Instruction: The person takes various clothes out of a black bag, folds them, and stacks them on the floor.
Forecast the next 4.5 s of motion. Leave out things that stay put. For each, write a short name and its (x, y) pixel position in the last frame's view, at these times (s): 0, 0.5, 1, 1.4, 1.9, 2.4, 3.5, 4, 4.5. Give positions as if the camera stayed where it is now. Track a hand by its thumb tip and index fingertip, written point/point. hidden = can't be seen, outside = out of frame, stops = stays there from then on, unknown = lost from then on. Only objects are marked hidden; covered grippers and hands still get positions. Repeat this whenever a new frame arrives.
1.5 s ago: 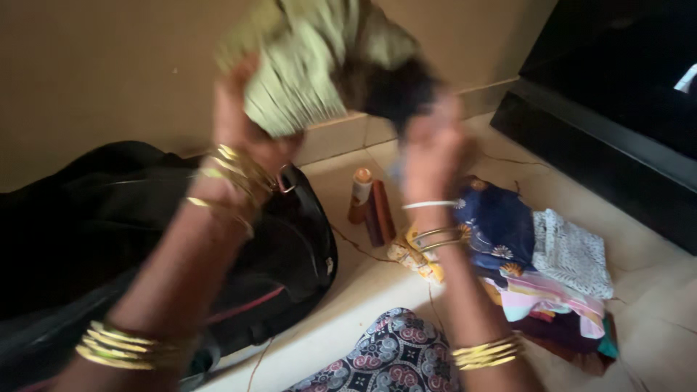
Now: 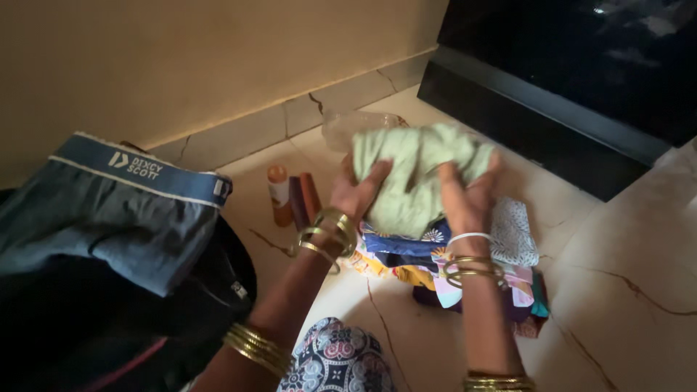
light green garment: (416, 174) (418, 202) (421, 208) (460, 206) (460, 206) (460, 206) hidden hidden hidden
grey-blue underwear with blue waistband: (125, 212) (125, 212) (125, 212) (125, 212) (108, 209) (46, 195) outside outside outside
left hand: (386, 163)/(368, 155) (405, 174)/(377, 130) (405, 194)/(389, 160) (247, 92)/(240, 80) (61, 251)/(70, 257) outside/(13, 199) unknown
right hand: (445, 164)/(489, 152) (451, 153)/(483, 117) (426, 183)/(434, 163) (325, 123)/(327, 88) (51, 265)/(79, 221) outside/(11, 154) unknown

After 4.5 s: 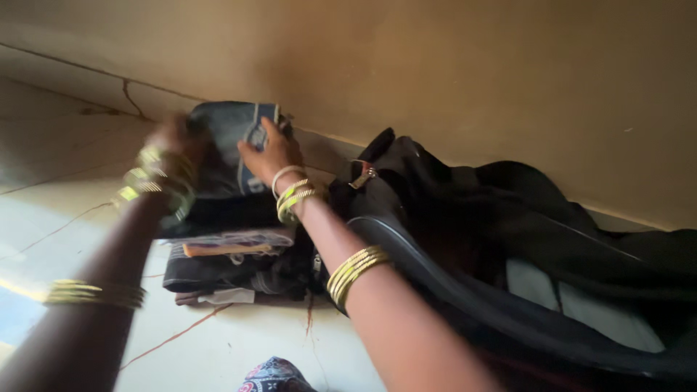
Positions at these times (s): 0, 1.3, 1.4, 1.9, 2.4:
grey-blue underwear with blue waistband: (231, 149) (236, 150) (237, 149) (236, 160) (205, 168)
left hand: (210, 135)/(188, 119) (232, 159)/(223, 140) (233, 160)/(224, 140) (239, 148)/(224, 123) (439, 159)/(443, 164)
right hand: (238, 143)/(264, 116) (244, 183)/(245, 153) (243, 184)/(245, 152) (269, 160)/(262, 144) (518, 241)/(514, 265)

